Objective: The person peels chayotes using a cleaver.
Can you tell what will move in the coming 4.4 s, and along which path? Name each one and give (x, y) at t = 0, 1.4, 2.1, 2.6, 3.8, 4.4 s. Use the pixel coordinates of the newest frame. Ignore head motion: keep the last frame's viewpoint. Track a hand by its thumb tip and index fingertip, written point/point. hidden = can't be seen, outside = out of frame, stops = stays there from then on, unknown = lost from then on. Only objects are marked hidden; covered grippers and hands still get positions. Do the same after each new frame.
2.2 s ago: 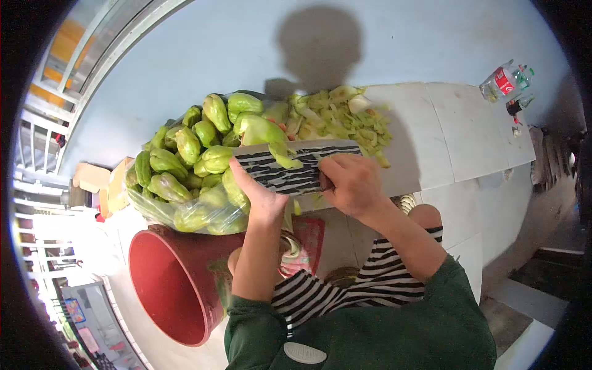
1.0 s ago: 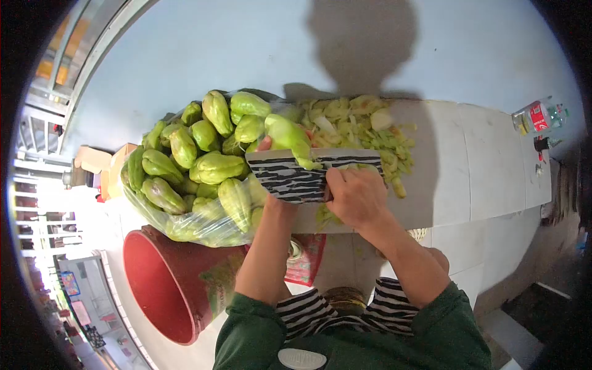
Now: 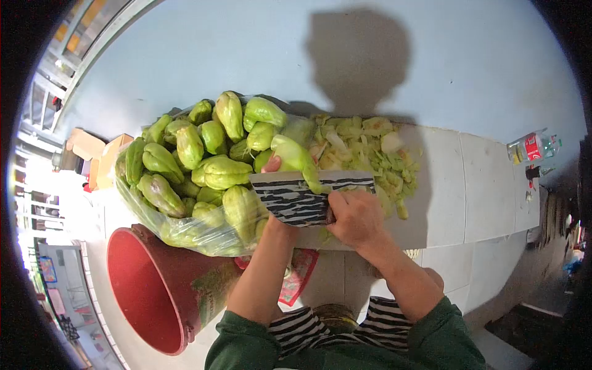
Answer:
black striped cleaver: (302, 195) (307, 197) (317, 184) (306, 203) (341, 158) (296, 201)
partly peeled chayote: (290, 157) (295, 157) (281, 171) (288, 164) (280, 174) (278, 162)
left hand: (269, 158)/(301, 152) (272, 156)/(292, 145) (261, 167)/(284, 145) (265, 169)/(290, 146) (250, 160)/(285, 145) (256, 159)/(287, 151)
right hand: (331, 215)/(338, 207) (337, 212)/(347, 208) (338, 211)/(350, 197) (328, 227)/(340, 211) (348, 186)/(357, 184) (326, 212)/(330, 208)

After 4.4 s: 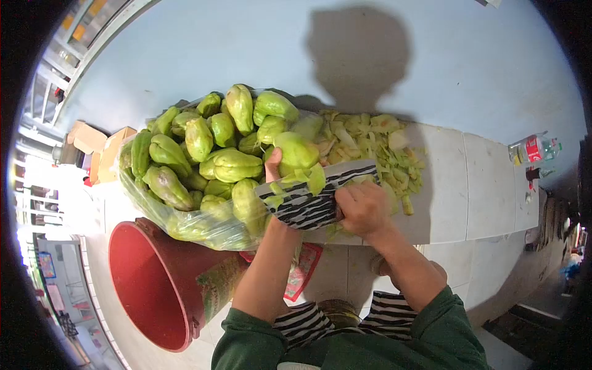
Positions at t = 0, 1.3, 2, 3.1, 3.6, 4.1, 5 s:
black striped cleaver: (311, 194) (320, 186) (328, 176) (308, 204) (310, 197) (365, 151) (321, 184)
right hand: (340, 204)/(345, 201) (346, 204)/(354, 190) (354, 192)/(361, 187) (334, 215)/(341, 207) (341, 205)/(348, 201) (364, 173)/(370, 165) (343, 201)/(349, 194)

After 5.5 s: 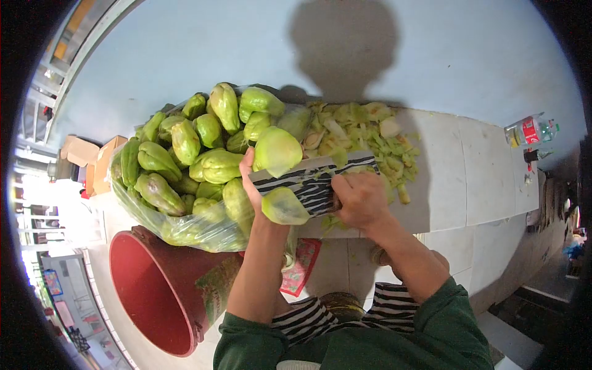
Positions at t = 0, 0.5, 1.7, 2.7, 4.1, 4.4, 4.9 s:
black striped cleaver: (307, 186) (363, 120) (310, 178) (320, 167) (317, 180) (323, 178) (322, 176)
partly peeled chayote: (278, 153) (275, 156) (282, 156) (288, 164) (298, 149) (299, 149) (296, 156)
left hand: (245, 151)/(280, 139) (250, 149)/(278, 135) (254, 154)/(288, 142) (263, 159)/(291, 144) (284, 164)/(291, 140) (279, 165)/(295, 138) (279, 168)/(293, 138)
right hand: (334, 194)/(341, 191) (373, 153)/(381, 147) (337, 188)/(341, 185) (342, 188)/(354, 177) (349, 193)/(358, 185) (354, 191)/(363, 181) (353, 195)/(362, 182)

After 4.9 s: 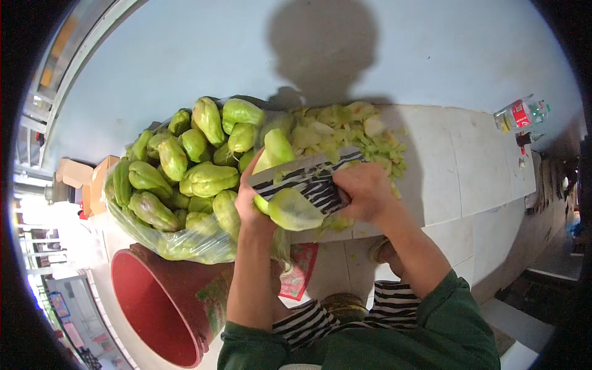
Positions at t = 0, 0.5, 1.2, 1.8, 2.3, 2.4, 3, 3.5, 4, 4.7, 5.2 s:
black striped cleaver: (303, 183) (313, 168) (325, 131) (292, 211) (292, 199) (298, 184) (295, 189) (296, 190) (294, 193) (300, 184) (305, 161)
partly peeled chayote: (275, 166) (279, 183) (266, 174) (272, 170) (264, 169) (259, 173) (265, 166) (270, 164) (267, 164) (269, 174) (272, 185)
left hand: (257, 180)/(272, 148) (264, 188)/(277, 152) (233, 170)/(269, 143) (245, 160)/(280, 147) (238, 161)/(270, 146) (233, 163)/(266, 144) (238, 167)/(269, 147) (245, 167)/(277, 150) (241, 166)/(274, 151) (242, 167)/(270, 149) (245, 178)/(269, 155)
right hand: (336, 199)/(344, 185) (337, 189)/(346, 177) (336, 175)/(345, 170) (321, 213)/(325, 209) (323, 208)/(332, 199) (323, 203)/(331, 191) (324, 204)/(334, 193) (328, 204)/(335, 191) (327, 212)/(336, 198) (326, 199)/(333, 187) (325, 187)/(333, 178)

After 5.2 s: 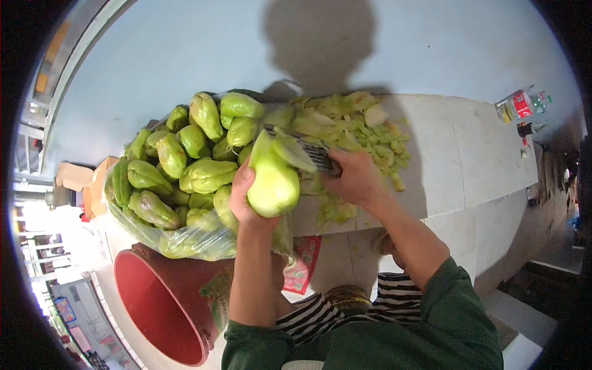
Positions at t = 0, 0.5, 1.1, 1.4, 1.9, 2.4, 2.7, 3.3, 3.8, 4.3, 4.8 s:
black striped cleaver: (305, 153) (312, 147) (289, 193) (284, 199) (285, 199) (295, 178) (290, 184) (293, 180) (297, 181) (301, 170) (300, 181)
partly peeled chayote: (272, 179) (273, 175) (258, 159) (263, 160) (264, 162) (257, 159) (258, 159) (254, 156) (260, 155) (267, 162) (265, 158)
left hand: (244, 172)/(269, 147) (245, 173)/(277, 143) (232, 156)/(267, 145) (230, 158)/(266, 146) (235, 161)/(268, 148) (231, 160)/(258, 148) (232, 157)/(262, 146) (225, 157)/(254, 140) (231, 154)/(261, 139) (237, 158)/(262, 143) (239, 154)/(264, 142)
right hand: (327, 178)/(335, 169) (331, 169)/(338, 163) (321, 196)/(326, 189) (317, 201)/(322, 200) (314, 201)/(318, 198) (325, 184)/(328, 180) (322, 190)/(327, 185) (322, 196)/(330, 183) (333, 198)/(340, 186) (335, 191)/(343, 178) (336, 200)/(344, 188)

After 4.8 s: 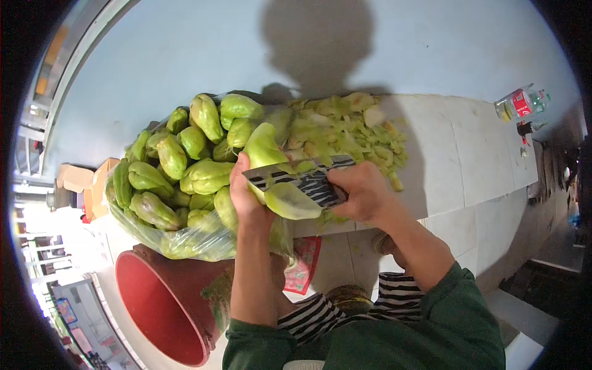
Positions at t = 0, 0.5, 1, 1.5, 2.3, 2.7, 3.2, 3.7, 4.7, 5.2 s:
black striped cleaver: (300, 182) (300, 174) (299, 174) (295, 182) (315, 142) (292, 186) (281, 200) (286, 195) (297, 189) (300, 174)
partly peeled chayote: (265, 159) (267, 162) (259, 164) (259, 159) (267, 170) (251, 158) (259, 163) (257, 160) (254, 160) (258, 169)
left hand: (239, 156)/(263, 144) (239, 157)/(261, 145) (228, 158)/(256, 141) (236, 159)/(259, 145) (234, 160)/(264, 141) (221, 156)/(258, 142) (230, 158)/(266, 149) (231, 156)/(263, 148) (231, 161)/(258, 142) (235, 166)/(258, 142)
right hand: (335, 201)/(343, 188) (330, 194)/(338, 181) (330, 194)/(338, 182) (325, 197)/(331, 182) (330, 169)/(342, 167) (323, 193)/(332, 185) (312, 201)/(317, 198) (320, 198)/(324, 192) (323, 201)/(333, 190) (325, 190)/(329, 178)

